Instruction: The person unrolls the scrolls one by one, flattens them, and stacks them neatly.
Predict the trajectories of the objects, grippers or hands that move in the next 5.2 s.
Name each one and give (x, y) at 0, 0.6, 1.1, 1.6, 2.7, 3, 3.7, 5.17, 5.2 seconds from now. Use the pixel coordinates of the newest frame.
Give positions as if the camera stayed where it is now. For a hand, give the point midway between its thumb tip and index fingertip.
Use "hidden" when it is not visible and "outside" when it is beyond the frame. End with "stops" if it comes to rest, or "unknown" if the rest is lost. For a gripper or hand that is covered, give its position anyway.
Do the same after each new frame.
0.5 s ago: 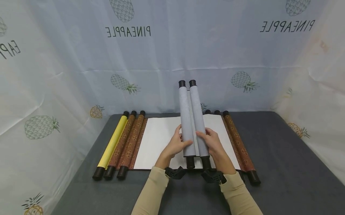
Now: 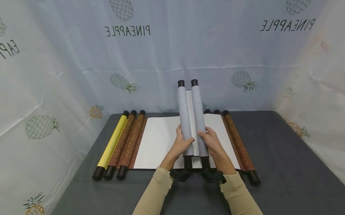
left hand: (187, 131) (186, 135) (186, 137) (180, 133) (180, 134) (180, 135) (176, 134) (171, 134) (171, 133)
right hand: (200, 131) (201, 131) (200, 133) (201, 133) (206, 133) (205, 133) (208, 135) (210, 132) (210, 132)

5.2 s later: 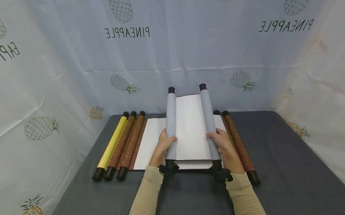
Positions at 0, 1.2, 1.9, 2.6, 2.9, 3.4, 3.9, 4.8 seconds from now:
right hand: (210, 133) (214, 134) (218, 133) (217, 132) (217, 132) (218, 132) (218, 133) (221, 132)

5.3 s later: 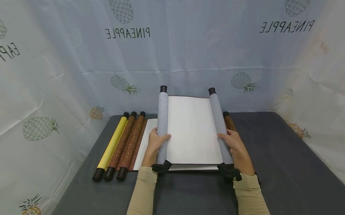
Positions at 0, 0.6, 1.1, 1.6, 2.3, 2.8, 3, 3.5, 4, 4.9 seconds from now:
left hand: (164, 132) (164, 133) (161, 132) (163, 131) (161, 133) (160, 133) (158, 133) (156, 133) stops
right hand: (223, 133) (224, 133) (225, 134) (226, 132) (227, 133) (231, 134) (231, 133) (233, 133) (234, 134) (237, 133)

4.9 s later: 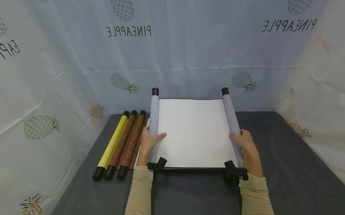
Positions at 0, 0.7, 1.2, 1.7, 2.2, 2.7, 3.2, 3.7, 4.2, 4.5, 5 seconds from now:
left hand: (156, 130) (155, 131) (150, 130) (149, 130) (150, 131) (150, 133) (149, 133) (148, 133) (146, 129) (148, 131) (144, 132)
right hand: (237, 133) (238, 135) (238, 134) (240, 132) (241, 133) (243, 136) (244, 136) (248, 134) stops

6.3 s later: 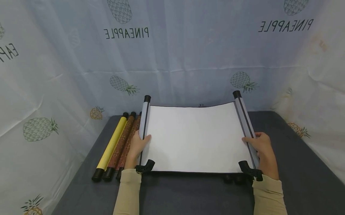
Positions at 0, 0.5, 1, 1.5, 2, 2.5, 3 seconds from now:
left hand: (143, 134) (140, 135) (139, 133) (136, 131) (140, 130) (141, 135) (142, 137)

